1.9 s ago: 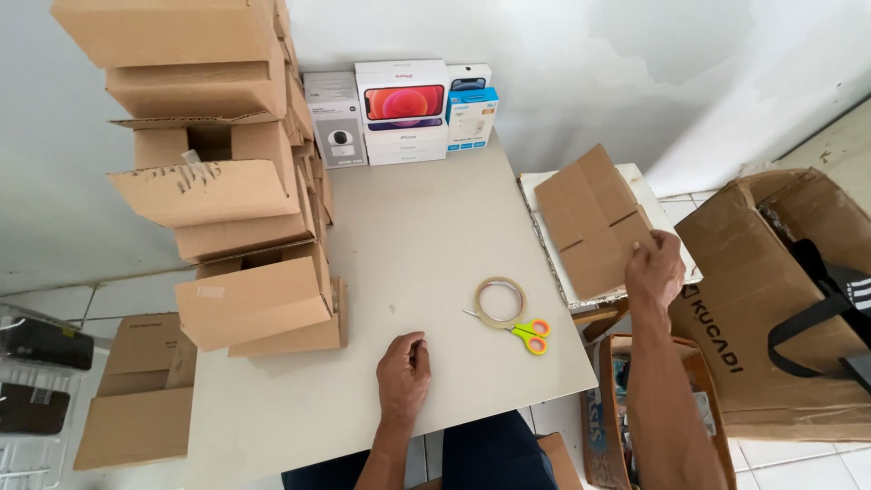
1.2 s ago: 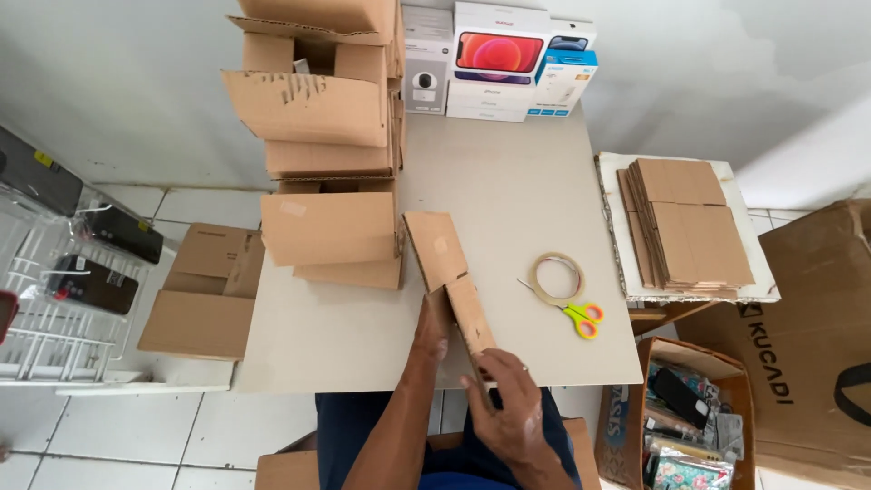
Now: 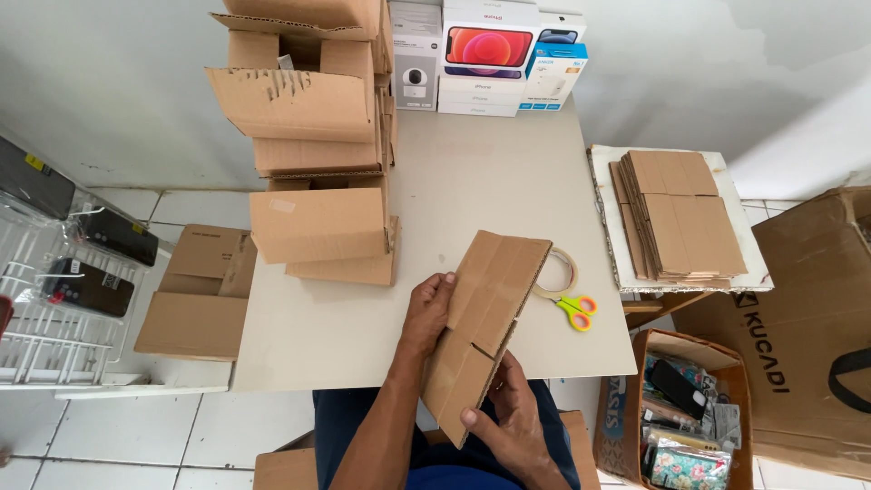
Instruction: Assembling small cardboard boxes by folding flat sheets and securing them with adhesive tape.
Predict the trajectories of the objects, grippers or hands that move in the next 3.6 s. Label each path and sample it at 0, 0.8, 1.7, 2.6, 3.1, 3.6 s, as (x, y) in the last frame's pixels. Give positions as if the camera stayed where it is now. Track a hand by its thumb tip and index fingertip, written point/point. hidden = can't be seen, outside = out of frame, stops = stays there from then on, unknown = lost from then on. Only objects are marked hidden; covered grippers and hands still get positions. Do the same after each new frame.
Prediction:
small brown cardboard box: (483, 333) (477, 331) (479, 325) (474, 312) stops
left hand: (453, 273)/(460, 293) (438, 271)/(459, 276) (432, 268)/(447, 272) stops
right hand: (465, 408)/(486, 343) (517, 348)/(524, 313) (523, 297)/(521, 287) unknown

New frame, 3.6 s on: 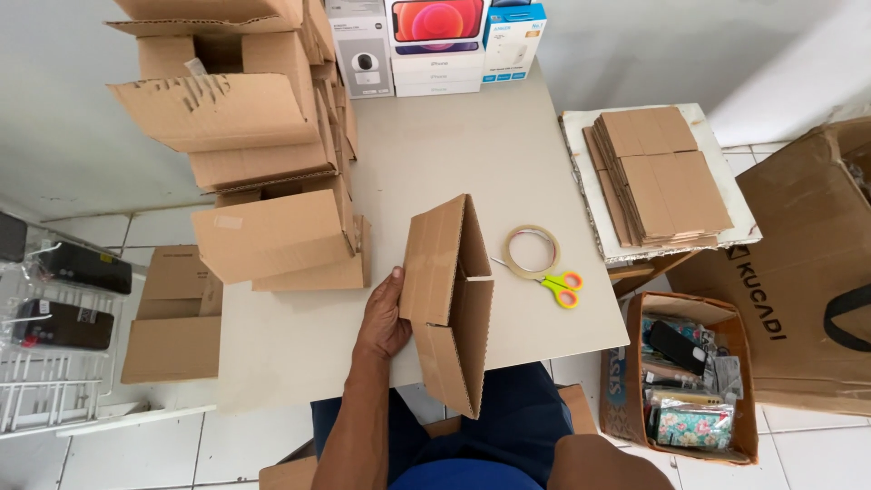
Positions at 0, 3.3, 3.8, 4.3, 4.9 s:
small brown cardboard box: (448, 302) (443, 264) (452, 284) (448, 286) (446, 290)
right hand: (576, 486)/outside (531, 268)/(541, 247) (538, 276)/(543, 250) (538, 275)/(545, 249) (539, 264)/(552, 245)

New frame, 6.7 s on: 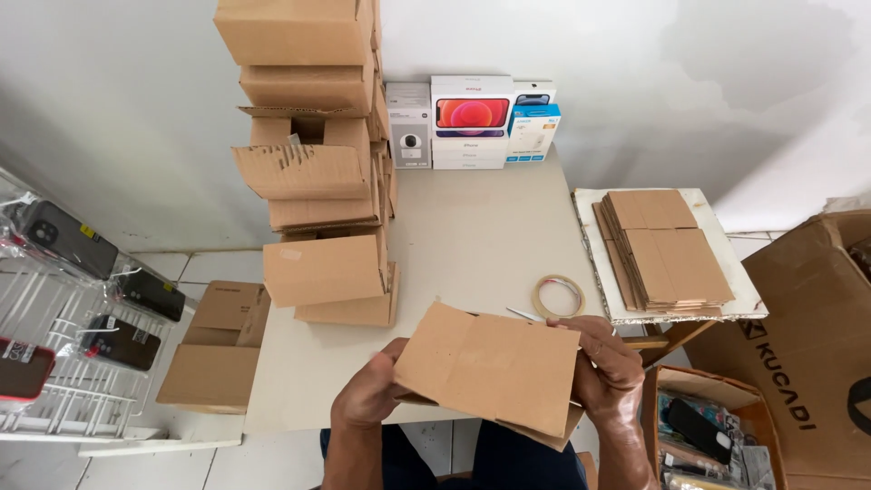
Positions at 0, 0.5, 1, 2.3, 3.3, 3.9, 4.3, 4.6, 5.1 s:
small brown cardboard box: (490, 370) (494, 308) (486, 307) (480, 341) (447, 330) (457, 370) (474, 371) (474, 367) (440, 349)
left hand: (405, 365)/(435, 364) (468, 366)/(476, 332) (491, 380)/(502, 359) (473, 354)/(491, 330) (460, 381)/(447, 325) (426, 404)/(434, 328) (440, 386)/(458, 329) (443, 344)/(449, 314) (382, 322)/(403, 304)
right hand: (565, 343)/(560, 329) (612, 342)/(624, 320) (498, 381)/(517, 349) (527, 356)/(522, 319) (459, 393)/(473, 354) (517, 436)/(492, 331) (482, 415)/(485, 364) (480, 398)/(489, 355) (546, 385)/(516, 339)

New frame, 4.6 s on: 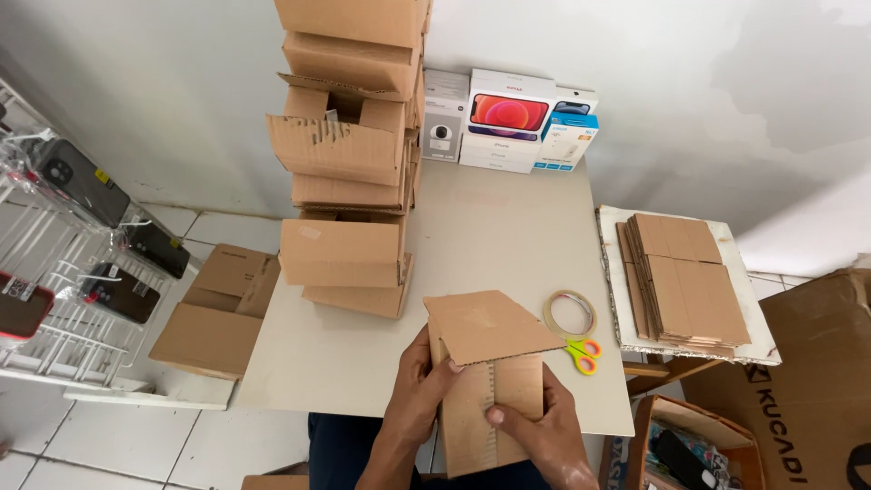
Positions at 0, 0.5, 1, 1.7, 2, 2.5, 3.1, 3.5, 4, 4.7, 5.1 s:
small brown cardboard box: (487, 378) (456, 354) (442, 345) (483, 345) (498, 364) (515, 339) (504, 350) (518, 356) (509, 374) (510, 392) (511, 403)
left hand: (464, 352)/(470, 320) (401, 319)/(422, 302) (412, 333)/(399, 308) (459, 350)/(434, 313) (461, 340)/(436, 313) (508, 377)/(463, 310) (458, 321)/(441, 283) (475, 334)/(461, 299) (489, 347)/(464, 315) (452, 353)/(481, 318) (484, 382)/(482, 331)
right hand: (489, 410)/(501, 367) (565, 410)/(533, 354) (492, 417)/(487, 403) (482, 416)/(489, 383) (481, 440)/(499, 408) (507, 406)/(484, 408) (508, 431)/(492, 416) (546, 398)/(603, 370) (541, 385)/(542, 351) (524, 398)/(535, 356) (526, 403)/(539, 352)

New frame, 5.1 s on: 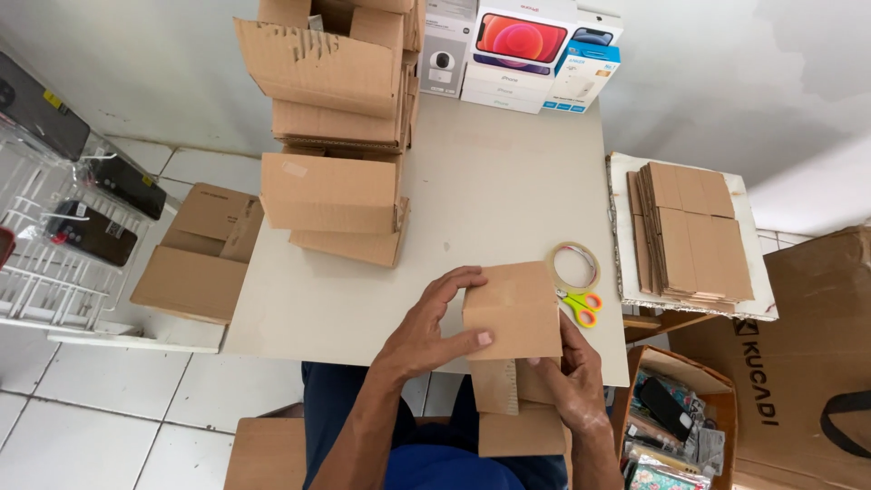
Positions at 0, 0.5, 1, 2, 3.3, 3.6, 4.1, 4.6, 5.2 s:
small brown cardboard box: (514, 354) (507, 368) (494, 362) (509, 309) (484, 293) (490, 279) (487, 263) (472, 266) (476, 237)
left hand: (489, 334)/(487, 281) (490, 335)/(477, 287) (475, 353)/(475, 289) (473, 327)/(453, 275) (466, 274)/(456, 243) (493, 259)/(476, 226) (478, 234)/(476, 209) (452, 247)/(441, 214) (465, 281)/(439, 242)
right hand: (529, 354)/(543, 303) (516, 344)/(519, 296) (510, 376)/(532, 311) (529, 333)/(558, 293) (492, 310)/(515, 278) (466, 323)/(494, 274) (456, 300)/(492, 258) (482, 272)/(496, 240) (461, 237)/(473, 208)

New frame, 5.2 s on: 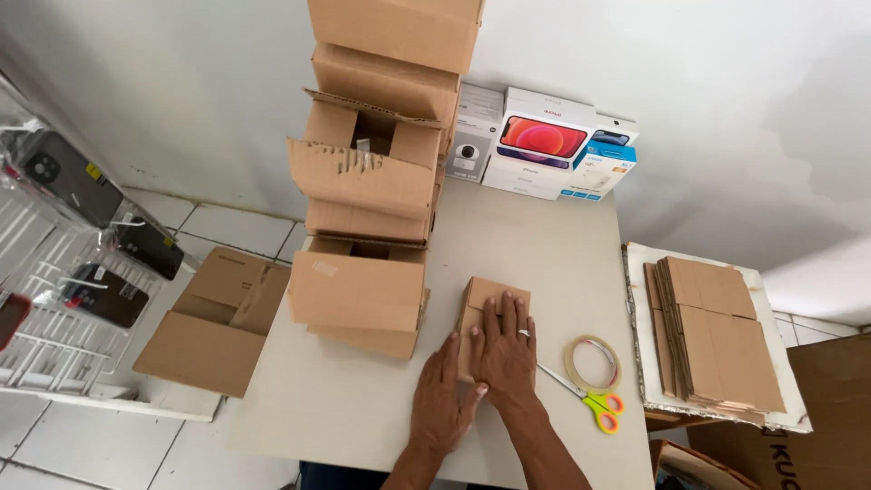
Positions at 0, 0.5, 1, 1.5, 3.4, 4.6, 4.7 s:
left hand: (483, 385)/(455, 336) (469, 368)/(465, 333) stops

